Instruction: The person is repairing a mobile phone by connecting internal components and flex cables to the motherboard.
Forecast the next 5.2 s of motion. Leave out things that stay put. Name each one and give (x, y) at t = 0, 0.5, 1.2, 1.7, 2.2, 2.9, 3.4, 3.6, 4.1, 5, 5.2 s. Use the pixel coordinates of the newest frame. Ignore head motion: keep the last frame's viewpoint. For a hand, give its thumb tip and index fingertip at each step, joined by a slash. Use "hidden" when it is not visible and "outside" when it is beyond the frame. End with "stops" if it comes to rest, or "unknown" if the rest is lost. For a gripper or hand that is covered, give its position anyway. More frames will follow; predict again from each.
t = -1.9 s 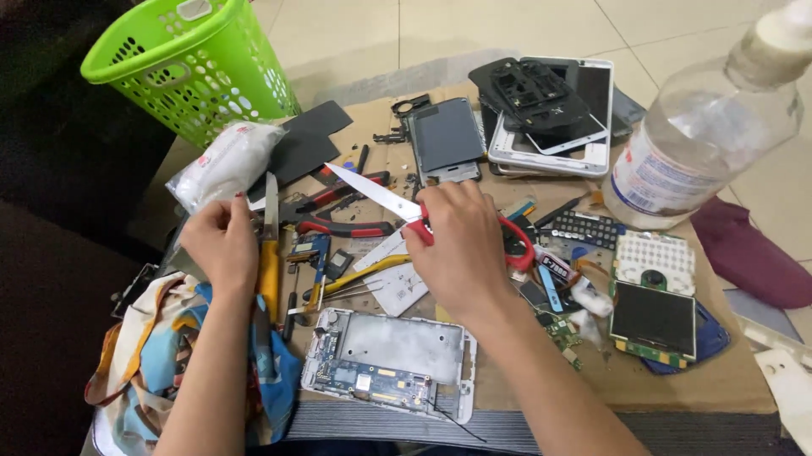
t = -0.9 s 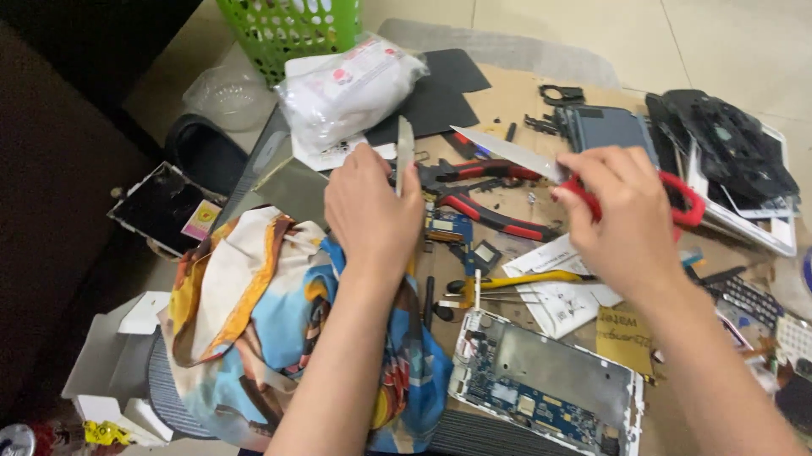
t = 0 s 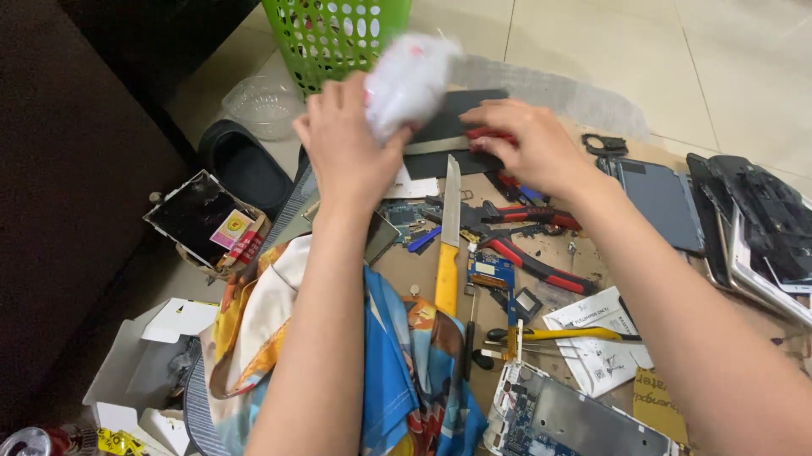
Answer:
plastic bag of white cotton: (406, 84) (426, 118) (392, 123) stops
opened white phone with blue motherboard: (584, 423) (584, 423) (584, 423) (584, 423) (584, 423) (584, 423) (584, 423) (584, 423) outside (591, 453) (592, 424)
left hand: (407, 129)/(366, 78) (441, 138)/(397, 64) (493, 205)/(482, 165) (490, 205)/(479, 166) (494, 199)/(483, 207) (466, 205)/(446, 239) (559, 259)/(534, 260) (586, 406)/(560, 364) outside/(588, 428) outside/(580, 423) outside/(573, 410)
right hand: (483, 143)/(465, 119) (591, 226)/(591, 213) (617, 240)/(615, 239) (619, 242)/(617, 243) (626, 250)/(631, 236) (619, 239)/(617, 250) (687, 265)/(682, 272) (708, 340)/(706, 335) (683, 417)/(679, 406) (654, 447)/(648, 432) (686, 390)/(673, 385)

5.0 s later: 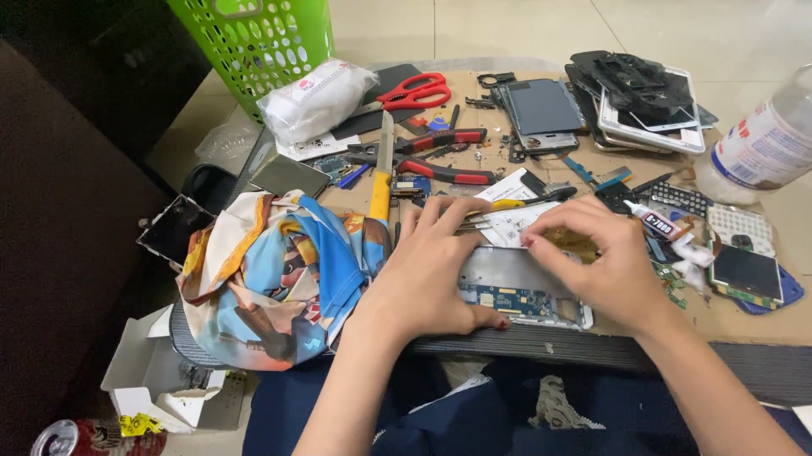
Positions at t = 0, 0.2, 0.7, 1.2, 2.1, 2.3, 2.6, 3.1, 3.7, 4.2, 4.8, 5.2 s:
opened white phone with blue motherboard: (510, 289) (500, 262) (488, 268) stops
small black screwdriver: (396, 233) (396, 233) (396, 233) (396, 233) (396, 233) (396, 233) (396, 227) (408, 203) (432, 179) (433, 177) (514, 134) (569, 141)
left hand: (496, 328)/(480, 252) (498, 301)/(466, 237) (391, 114)/(376, 121) (368, 96)/(369, 111) (355, 92)/(363, 111) (354, 92)/(362, 109) (353, 93)/(361, 108) (358, 85)/(363, 103) (431, 130)/(437, 121) (432, 137)/(438, 132) (383, 95)/(364, 84) (441, 107)/(431, 114)
right hand: (533, 248)/(527, 239) (542, 197)/(534, 199) (504, 158)/(503, 152) (474, 167)/(473, 155) (416, 194)/(414, 190) (397, 209)/(407, 211) (388, 222)/(406, 223) (403, 209)/(415, 214) (429, 163)/(428, 159) (427, 161)/(430, 155) (516, 126)/(509, 122) (548, 136)/(545, 131)

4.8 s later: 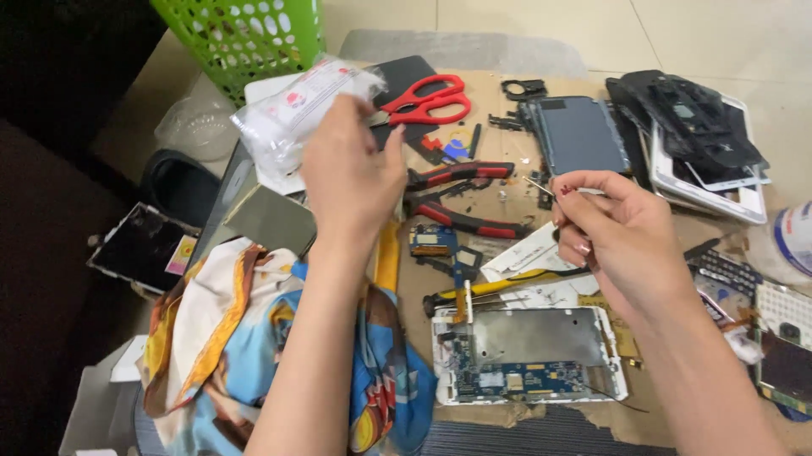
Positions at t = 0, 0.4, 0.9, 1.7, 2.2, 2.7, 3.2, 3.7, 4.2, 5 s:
small black screwdriver: (558, 199) (628, 219) (635, 234) (514, 186) (503, 183) (614, 159) (624, 165) (623, 167) (633, 172) (626, 182)
small black screwdriver: (475, 142) hidden hidden (482, 176) (490, 155) (622, 127) (635, 132) (635, 134) (645, 139) (636, 151)
black plastic phone part with round hole: (524, 89) (524, 89) (524, 89) (524, 89) (524, 89) (524, 89) (524, 89) (516, 97) (547, 80) (572, 179)
left hand: (398, 136)/(374, 123) (459, 131)/(445, 135) (468, 141)/(446, 143) (484, 152)/(473, 175) (488, 147)/(482, 160) (474, 89)/(483, 71) (494, 104)/(494, 93) (492, 113)/(492, 99) (512, 89)/(512, 81) (477, 84)/(491, 74)
right hand: (565, 196)/(555, 186) (605, 215)/(600, 206) (605, 232)/(599, 221) (499, 176)/(486, 182) (486, 182)/(483, 192) (600, 142)/(592, 163) (611, 151)/(597, 163) (608, 154)/(596, 169) (619, 154)/(607, 172) (613, 167)/(602, 182)

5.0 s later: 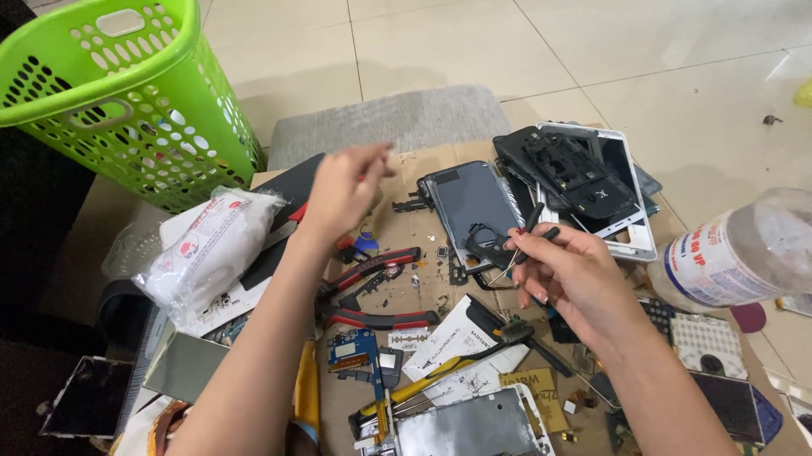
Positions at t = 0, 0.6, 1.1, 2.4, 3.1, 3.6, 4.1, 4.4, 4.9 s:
small black screwdriver: (538, 242) (534, 243) (533, 241) (566, 253) (532, 251) (543, 271) (562, 275) (554, 273) (560, 269)
small black screwdriver: (532, 219) (527, 220) (527, 220) (560, 230) (528, 228) (537, 244) (554, 249) (547, 246) (554, 243)
narrow black plastic bracket: (410, 204) (410, 204) (410, 204) (410, 204) (420, 213) (425, 219) stops
left hand: (380, 167)/(394, 151) (376, 157)/(400, 162) (390, 184)/(394, 148) (427, 180)/(408, 144) (430, 214)/(408, 190) (398, 206)/(376, 176) (408, 210)/(388, 189) (378, 203)/(375, 214) (373, 185)/(366, 183)
right hand: (519, 233)/(514, 249) (511, 234)/(507, 250) (510, 234)/(507, 251) (544, 241)/(541, 258) (514, 240)/(511, 256) (521, 260)/(520, 279) (537, 265)/(533, 284) stops

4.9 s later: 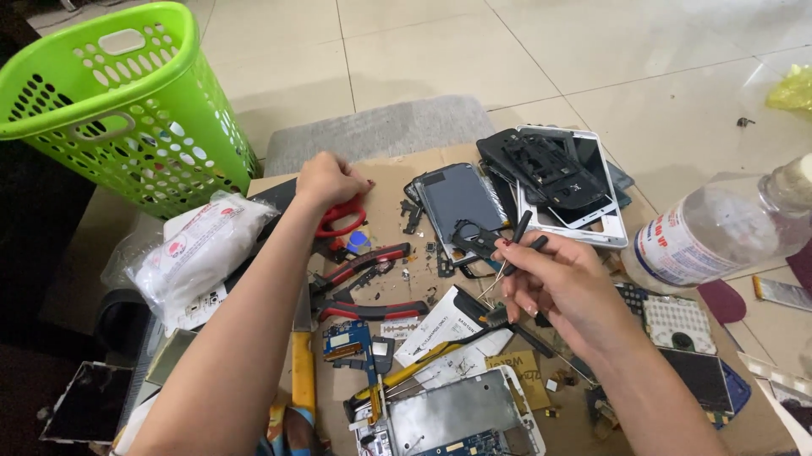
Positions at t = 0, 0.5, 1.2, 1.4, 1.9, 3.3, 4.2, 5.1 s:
small black screwdriver: (527, 251) (532, 249) (529, 251) (534, 249) (533, 245) (427, 242) (433, 247) (433, 255)
small black screwdriver: (520, 228) (525, 228) (523, 229) (528, 226) (526, 223) hidden hidden (388, 224)
left hand: (363, 187)/(357, 186) (360, 189)/(350, 174) (363, 182)/(357, 182) (367, 185)/(360, 185) (370, 184)/(355, 177) (350, 236)/(366, 221) (368, 251)/(381, 251) (288, 237)/(302, 224)
right hand: (505, 245)/(501, 263) (510, 243)/(508, 260) (510, 244)/(505, 262) (513, 242)/(507, 259) (513, 240)/(506, 255) (429, 222)/(422, 221) (451, 216)/(435, 234) (430, 248)/(427, 245)

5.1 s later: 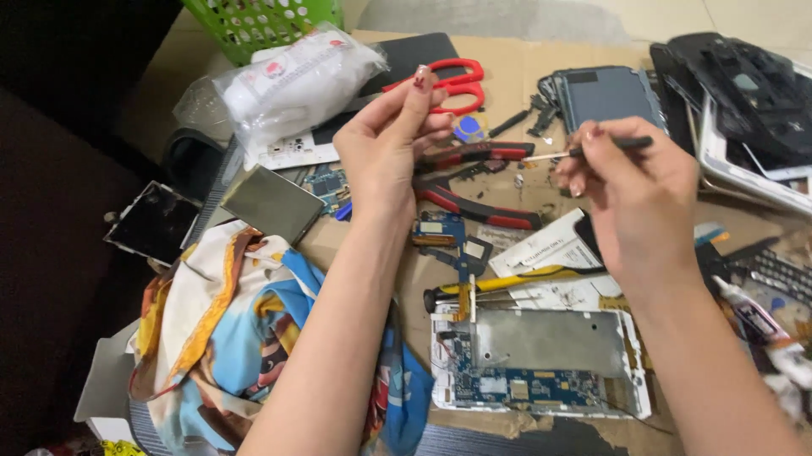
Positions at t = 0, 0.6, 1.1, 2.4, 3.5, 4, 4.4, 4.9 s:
small black screwdriver: (603, 147) (544, 162) (529, 178) stops
small black screwdriver: (507, 124) (507, 124) (508, 124) (563, 115) (558, 124) (559, 124) (557, 125) (588, 145)
left hand: (421, 84)/(429, 81) (386, 71)/(404, 88) (385, 75)/(400, 87) (460, 89)/(459, 151) (469, 99)/(466, 162) (467, 98)/(468, 159) (478, 105)/(466, 168) (503, 114)/(492, 171)
right hand: (591, 142)/(590, 137) (527, 143)/(545, 135) (512, 131)/(505, 123) (536, 110)/(535, 105) (524, 126)/(526, 122) (526, 124)/(529, 123) (522, 132)/(527, 127) (546, 145)/(552, 139)

